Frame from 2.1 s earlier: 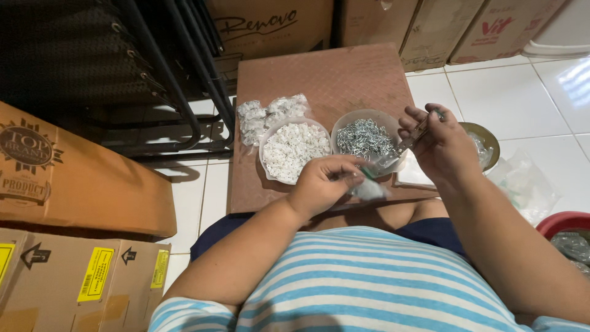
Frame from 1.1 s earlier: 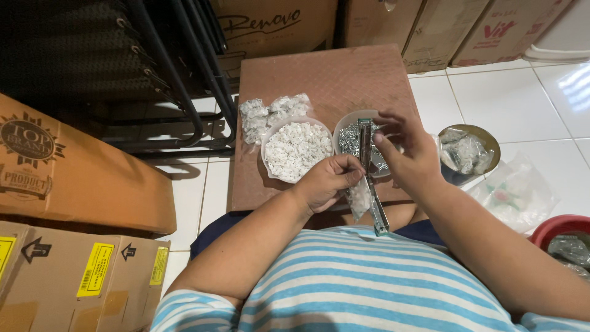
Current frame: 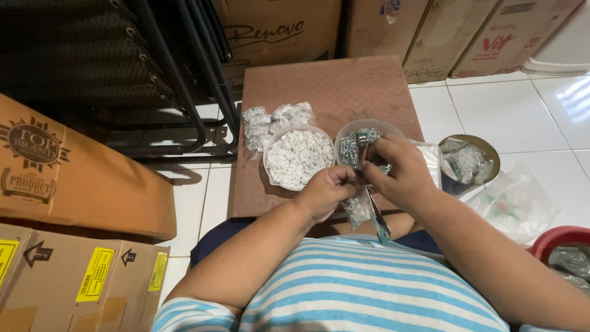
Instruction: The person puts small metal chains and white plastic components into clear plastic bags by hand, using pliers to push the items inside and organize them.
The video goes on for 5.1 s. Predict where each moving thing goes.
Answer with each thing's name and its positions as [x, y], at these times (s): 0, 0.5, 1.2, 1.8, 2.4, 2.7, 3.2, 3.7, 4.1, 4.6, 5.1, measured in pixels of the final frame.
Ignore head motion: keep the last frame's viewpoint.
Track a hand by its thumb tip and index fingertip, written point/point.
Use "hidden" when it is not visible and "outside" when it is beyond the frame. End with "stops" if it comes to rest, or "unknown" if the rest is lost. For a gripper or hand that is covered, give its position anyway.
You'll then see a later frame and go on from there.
metal stapler with green trim: [369, 188] [368, 187] [361, 182] [345, 178] [331, 181] stops
small clear bag of metal and white parts: [357, 207] [360, 208] [353, 200] [335, 195] [320, 198] stops
left hand: [366, 189]/[362, 182] [360, 196]/[366, 189] [358, 181]/[358, 175] [340, 176]/[336, 174] [330, 172]/[328, 171] stops
right hand: [363, 163]/[372, 162] [364, 168]/[370, 164] [362, 173]/[368, 173] [351, 173]/[347, 159] [346, 202]/[346, 201] [346, 207]/[342, 203] [339, 217]/[336, 201] [332, 218]/[337, 191] [340, 207]/[339, 194] [355, 206]/[354, 204] [349, 211]/[353, 208]

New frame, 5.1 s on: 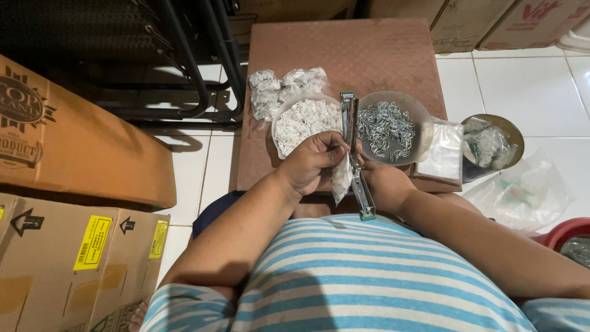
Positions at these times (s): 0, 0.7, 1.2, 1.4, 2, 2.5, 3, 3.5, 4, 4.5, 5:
metal stapler with green trim: [355, 159] [355, 160] [352, 159] [352, 158] [352, 159] [352, 159] [351, 157] [349, 158] [360, 168] [370, 177] [373, 176]
small clear bag of metal and white parts: [342, 177] [341, 178] [338, 177] [337, 177] [339, 177] [338, 177] [337, 175] [335, 176] [344, 185] [353, 190] [355, 189]
left hand: [353, 149]/[354, 146] [355, 152]/[356, 151] [350, 149]/[350, 148] [351, 149]/[351, 148] [350, 149]/[352, 148] [350, 148]/[352, 146] [348, 148]/[349, 147] [348, 147]/[349, 145] [361, 157]/[361, 156] [370, 166]/[373, 164] [369, 166]/[371, 167]
right hand: [360, 189]/[364, 186] [365, 185]/[367, 186] [369, 180]/[369, 181] [367, 181]/[365, 181] [357, 175]/[357, 170] [359, 180]/[362, 179] [357, 176]/[358, 178] [353, 179]/[357, 174] [389, 149]/[388, 142] [382, 152]/[377, 142] [381, 151]/[375, 141]

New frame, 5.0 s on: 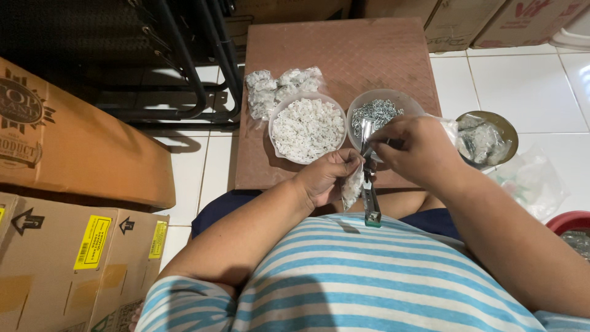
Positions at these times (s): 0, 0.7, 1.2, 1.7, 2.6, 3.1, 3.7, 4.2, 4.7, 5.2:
metal stapler with green trim: [369, 172] [368, 175] [368, 175] [368, 175] [368, 173] [369, 171] [370, 170] [376, 169] [382, 168] [407, 168]
small clear bag of metal and white parts: [351, 185] [353, 187] [352, 187] [351, 187] [351, 187] [353, 185] [354, 187] [364, 187] [369, 187] [372, 193]
left hand: [364, 163]/[367, 163] [369, 163]/[366, 162] [369, 166]/[365, 166] [371, 162]/[368, 163] [365, 164]/[366, 165] [371, 161]/[373, 162] [368, 162]/[367, 163] [370, 164]/[367, 162] [377, 162]/[372, 164] [381, 170]/[377, 171]
right hand: [376, 147]/[370, 138] [375, 143]/[371, 145] [375, 146]/[370, 144] [372, 147]/[371, 144] [381, 167]/[372, 162] [397, 150]/[379, 141] [377, 167]/[380, 115] [375, 145]/[361, 125] [378, 135]/[363, 125] [429, 105]/[402, 134]

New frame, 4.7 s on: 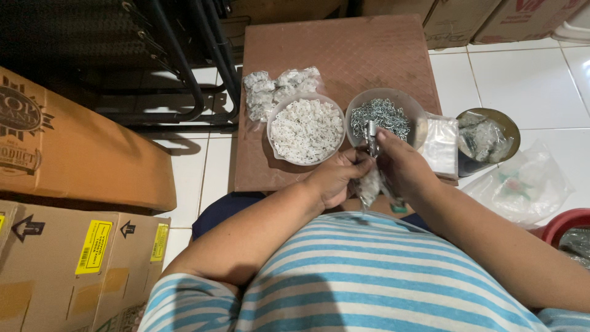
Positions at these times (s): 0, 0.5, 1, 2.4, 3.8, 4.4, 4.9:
metal stapler with green trim: [380, 167] [405, 167] [405, 179] [421, 194] [409, 208] [407, 203] [407, 200]
left hand: [375, 161]/[370, 163] [379, 169]/[375, 170] [371, 163]/[371, 164] [370, 180]/[371, 174] [377, 183]/[375, 177] [371, 178]/[370, 173] [372, 177]/[370, 170]
right hand: [375, 134]/[360, 125] [426, 103]/[399, 133] [385, 124]/[385, 156] [380, 190]/[384, 183] [380, 188]/[386, 181] [381, 168]/[375, 168] [381, 174]/[373, 165]

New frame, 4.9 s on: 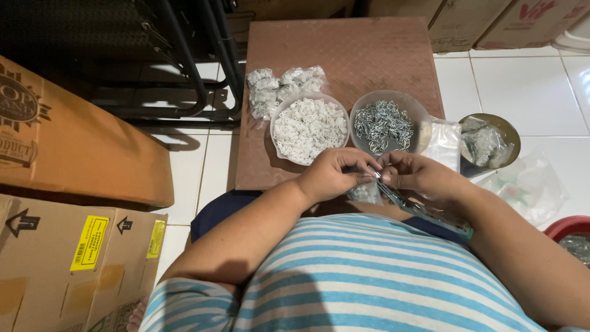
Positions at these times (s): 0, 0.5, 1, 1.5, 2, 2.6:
metal stapler with green trim: [411, 204] [408, 174] [409, 171] [409, 173] [412, 171] [400, 166]
small clear bag of metal and white parts: [364, 190] [363, 170] [379, 181] [364, 175] [365, 177] [363, 169]
left hand: [377, 179]/[376, 173] [369, 159]/[368, 156] [386, 172]/[385, 170] [371, 161]/[371, 156] [373, 163]/[370, 159] [368, 153]/[367, 145]
right hand: [385, 177]/[376, 168] [451, 128]/[382, 150] [435, 129]/[388, 154] [394, 136]/[384, 160] [405, 136]/[397, 174] [400, 161]/[385, 162]

